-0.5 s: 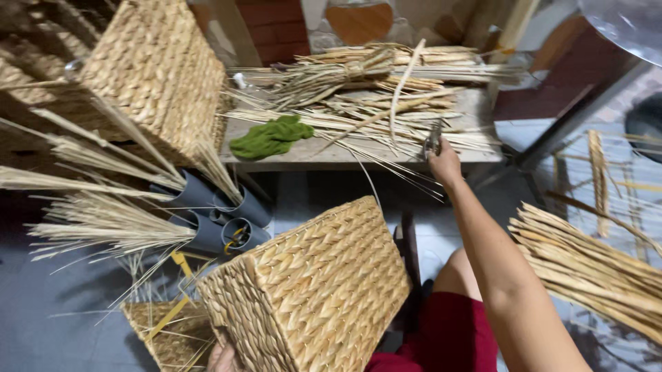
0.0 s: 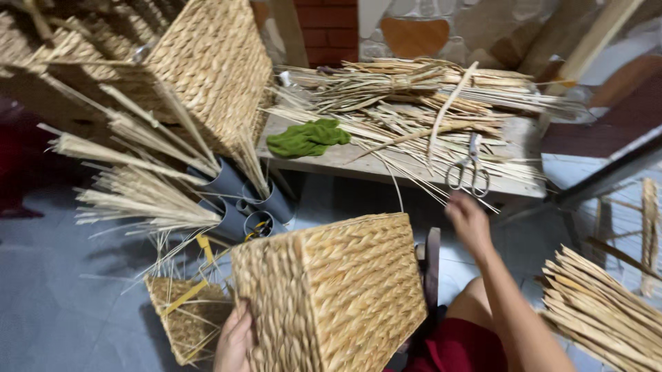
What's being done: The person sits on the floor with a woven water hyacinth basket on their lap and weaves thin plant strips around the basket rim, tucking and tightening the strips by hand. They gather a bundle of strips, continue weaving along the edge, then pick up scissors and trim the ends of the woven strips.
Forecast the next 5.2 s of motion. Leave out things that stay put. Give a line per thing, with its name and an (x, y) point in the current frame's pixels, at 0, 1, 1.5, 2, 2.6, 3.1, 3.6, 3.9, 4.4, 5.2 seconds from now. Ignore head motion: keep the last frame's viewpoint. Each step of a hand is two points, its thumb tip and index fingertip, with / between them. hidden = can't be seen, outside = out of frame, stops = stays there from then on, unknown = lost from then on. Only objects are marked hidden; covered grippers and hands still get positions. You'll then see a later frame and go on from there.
rectangular woven water hyacinth basket: (329, 295) (333, 249) (409, 231) (400, 231) (416, 137) outside outside outside (182, 39) (182, 39)
left hand: (250, 306)/(256, 287) (271, 205)/(276, 201) (354, 192)/(363, 192) (410, 146)/(415, 139) outside outside outside outside outside (189, 68)/(203, 56)
right hand: (440, 201)/(443, 188) (397, 198)/(393, 195) (410, 195)/(404, 192) (449, 146)/(435, 143) (486, 59)/(463, 46) outside (378, 120)/(377, 117) (389, 134)/(386, 132) (384, 175)/(383, 170) (400, 257)/(408, 239)

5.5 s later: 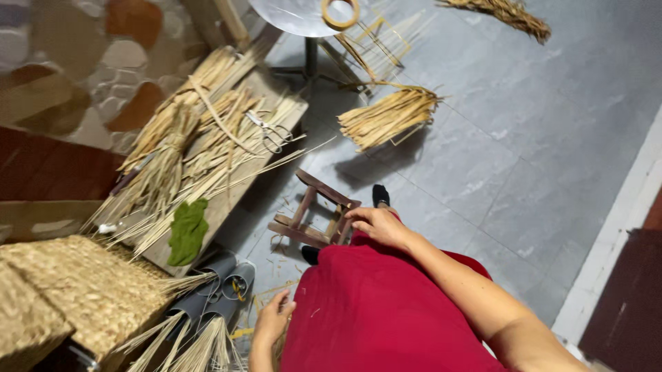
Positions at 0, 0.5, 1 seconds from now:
left hand: (296, 294)/(288, 276) (315, 242)/(302, 229) (410, 167)/(396, 156)
right hand: (351, 224)/(344, 215) (404, 172)/(396, 167) (509, 102)/(500, 99)

